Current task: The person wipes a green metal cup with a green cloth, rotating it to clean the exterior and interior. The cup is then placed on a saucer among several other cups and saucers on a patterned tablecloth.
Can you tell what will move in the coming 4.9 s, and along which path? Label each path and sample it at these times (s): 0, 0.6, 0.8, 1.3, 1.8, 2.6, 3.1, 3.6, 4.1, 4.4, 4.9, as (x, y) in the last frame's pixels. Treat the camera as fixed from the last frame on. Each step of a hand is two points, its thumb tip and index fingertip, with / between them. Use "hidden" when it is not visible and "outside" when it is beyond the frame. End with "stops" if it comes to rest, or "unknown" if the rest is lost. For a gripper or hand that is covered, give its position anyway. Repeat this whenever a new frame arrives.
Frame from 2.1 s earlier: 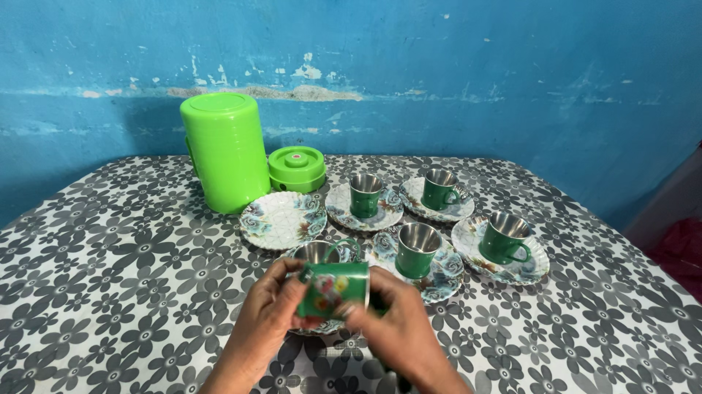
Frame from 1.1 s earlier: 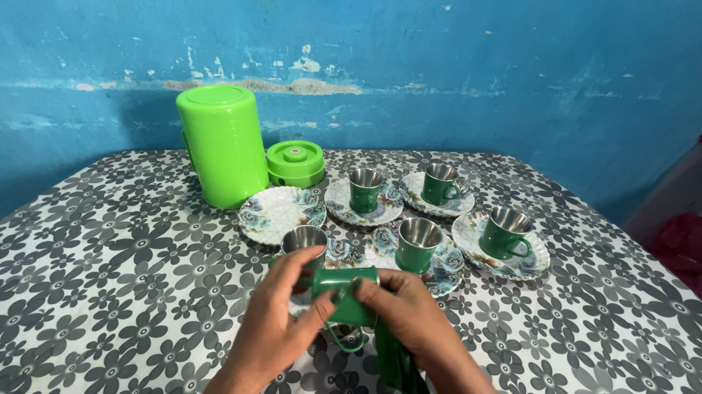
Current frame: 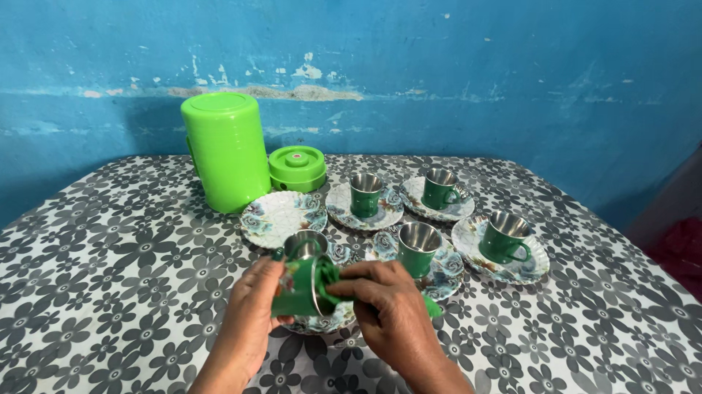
green metal cup with flower print: (302, 287) (302, 293) (303, 298) (308, 306) (301, 295) (298, 298) (302, 306) (307, 310) (296, 299) (291, 294) (292, 300)
green cloth: (338, 281) (368, 342) (360, 352) (411, 340) (389, 352) (417, 339) (345, 378) (354, 382) (347, 331) (337, 308) (343, 326)
left hand: (276, 261)/(290, 275) (290, 279)/(295, 263) (288, 279)/(296, 269) (294, 275)/(303, 286) (284, 287)/(286, 268) (282, 271)/(293, 269) (288, 282)/(299, 270) (293, 286)/(305, 283) (274, 279)/(290, 268) (260, 273)/(283, 271) (269, 278)/(283, 273)
right hand: (360, 303)/(333, 285) (358, 296)/(340, 279) (347, 303)/(329, 286) (345, 332)/(322, 309) (356, 298)/(330, 283) (339, 329)/(327, 313) (314, 325)/(298, 309) (324, 331)/(307, 313) (351, 291)/(345, 273) (343, 324)/(327, 309) (335, 339)/(324, 327)

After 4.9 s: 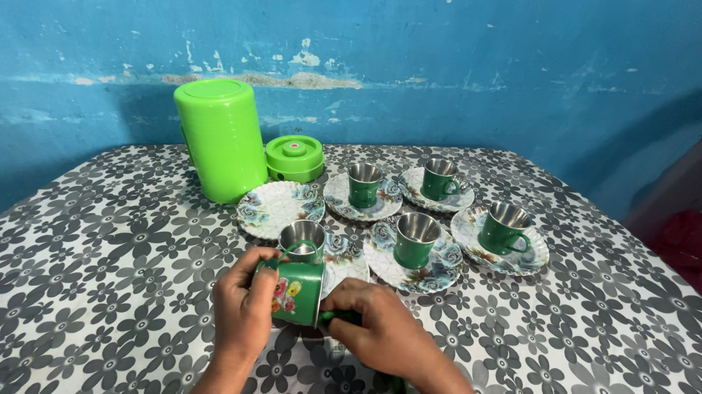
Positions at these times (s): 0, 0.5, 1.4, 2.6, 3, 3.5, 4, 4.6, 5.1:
green metal cup with flower print: (291, 291) (292, 299) (289, 284) (301, 292) (309, 298) (295, 291) (302, 294) (302, 305) (312, 293)
green cloth: (342, 317) (339, 370) (349, 325) (364, 289) (352, 289) (323, 318) (333, 326) (330, 331) (354, 345)
left hand: (268, 269)/(282, 264) (270, 274)/(288, 271) (256, 267)/(278, 262) (275, 269)/(292, 270) (288, 276)/(310, 275) (264, 263)/(285, 258) (280, 263)/(302, 259) (285, 268)/(312, 271) (318, 288)/(310, 255)
right hand: (333, 330)/(323, 318) (313, 336)/(301, 321) (351, 269)/(345, 258) (353, 278)/(354, 264) (347, 271)/(366, 268) (308, 340)/(307, 295) (305, 333)/(315, 299) (306, 329)/(316, 301) (356, 270)/(324, 276)

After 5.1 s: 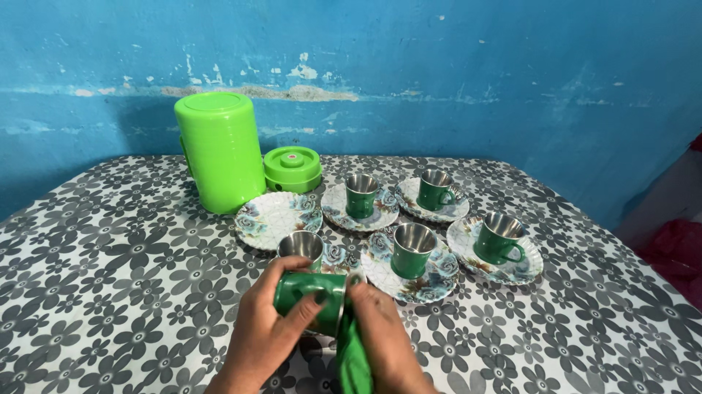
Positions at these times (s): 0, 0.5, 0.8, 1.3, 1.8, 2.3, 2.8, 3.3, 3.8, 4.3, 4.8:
green metal cup with flower print: (311, 301) (296, 282) (306, 300) (305, 305) (299, 269) (339, 282) (333, 287) (335, 296) (335, 299) (338, 300) (350, 295)
green cloth: (353, 352) (358, 280) (335, 326) (354, 357) (338, 315) (375, 293) (358, 290) (364, 295) (359, 296) (370, 299) (388, 308)
left hand: (318, 296)/(309, 264) (263, 261)/(280, 272) (283, 268)/(302, 278) (304, 279)/(306, 278) (265, 270)/(264, 254) (324, 284)/(333, 283) (308, 282)/(317, 292) (307, 283)/(322, 287) (308, 287)/(321, 275) (307, 290)/(329, 278) (319, 296)/(330, 277)
right hand: (355, 277)/(323, 284) (348, 289)/(352, 267) (337, 335)/(314, 317) (328, 329)/(310, 313) (343, 287)/(336, 264) (364, 277)/(360, 252) (347, 290)/(348, 252) (356, 287)/(349, 271) (352, 285)/(349, 274) (357, 275)/(353, 265) (386, 264)/(371, 263)

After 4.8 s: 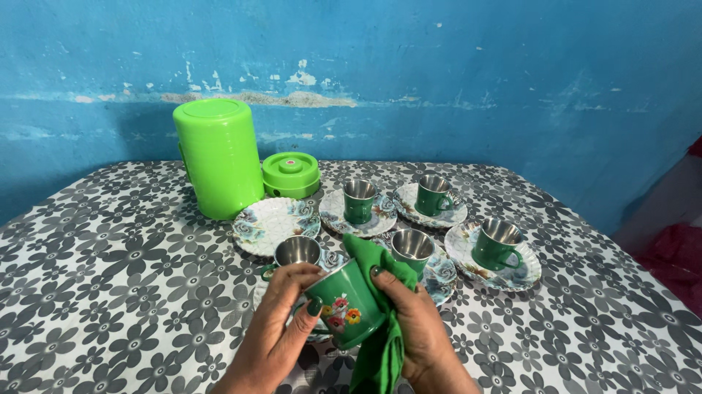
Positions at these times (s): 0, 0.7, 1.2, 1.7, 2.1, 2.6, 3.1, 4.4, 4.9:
green metal cup with flower print: (346, 304) (333, 318) (331, 316) (329, 315) (342, 308) (343, 307) (331, 314) (301, 275) (291, 269)
green cloth: (384, 317) (365, 309) (359, 308) (351, 305) (371, 303) (376, 314) (349, 302) (354, 297) (342, 309)
left hand: (314, 305)/(325, 286) (310, 303)/(318, 315) (308, 303)/(318, 313) (323, 307)/(328, 295) (325, 315)/(334, 308) (324, 314)/(334, 305) (328, 321)/(337, 306) (281, 279)/(296, 266) (276, 277)/(288, 260)
right hand: (382, 273)/(367, 272) (358, 285)/(348, 276) (350, 288)/(344, 283) (344, 290)/(345, 281) (363, 282)/(356, 281) (372, 280)/(363, 278) (347, 303)/(349, 279) (354, 294)/(352, 275) (339, 312)/(334, 289)

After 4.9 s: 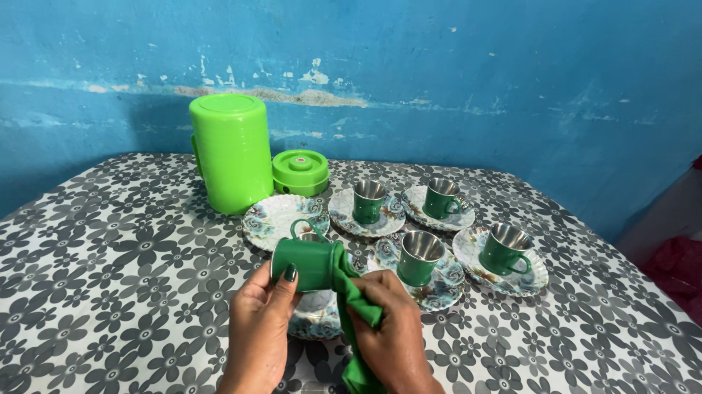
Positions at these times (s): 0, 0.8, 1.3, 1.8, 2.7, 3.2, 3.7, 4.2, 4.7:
green metal cup with flower print: (306, 265) (308, 263) (306, 263) (315, 269) (353, 286) (330, 280) (341, 288) (334, 293) (310, 302)
green cloth: (354, 306) (360, 306) (355, 308) (366, 312) (394, 322) (364, 287) (381, 313) (377, 283) (327, 319)
left hand: (292, 272)/(303, 255) (294, 276)/(306, 256) (293, 273)/(305, 256) (300, 276)/(308, 257) (338, 303)/(343, 281) (320, 292)/(321, 270) (334, 304)/(341, 286) (317, 296)/(324, 281) (291, 277)/(305, 304)
right hand: (351, 309)/(347, 286) (356, 305)/(350, 281) (354, 307)/(347, 282) (361, 301)/(350, 281) (388, 269)/(376, 272) (358, 296)/(362, 278) (376, 285)/(374, 276) (371, 290)/(366, 268) (334, 336)/(314, 299)

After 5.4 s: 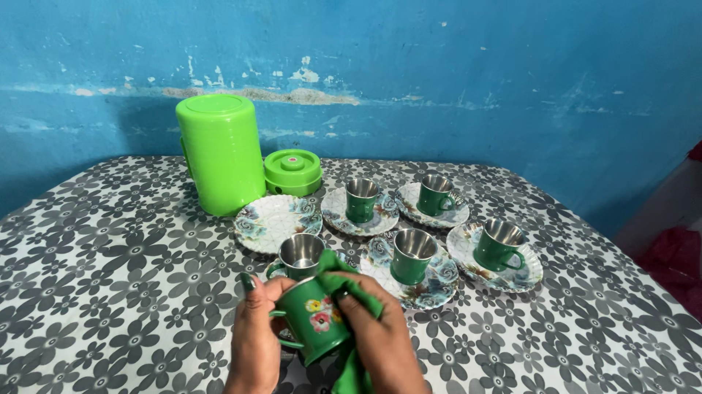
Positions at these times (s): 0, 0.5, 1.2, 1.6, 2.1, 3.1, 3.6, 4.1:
green metal cup with flower print: (314, 317) (278, 298) (308, 308) (303, 317) (342, 287) (329, 298) (326, 291) (322, 284)
green cloth: (351, 304) (310, 310) (345, 319) (325, 304) (370, 320) (362, 284) (365, 277) (358, 321)
left hand: (246, 280)/(305, 297) (213, 271)/(267, 282) (244, 276)/(294, 294) (265, 280)/(305, 292) (303, 283)/(309, 265) (318, 297)/(317, 262) (305, 295)/(313, 259) (297, 288)/(308, 260)
right hand: (340, 301)/(330, 279) (318, 340)/(295, 319) (350, 289)/(337, 280) (322, 313)/(309, 288) (383, 274)/(373, 267) (356, 289)/(346, 269) (359, 290)/(353, 263) (363, 285)/(349, 273)

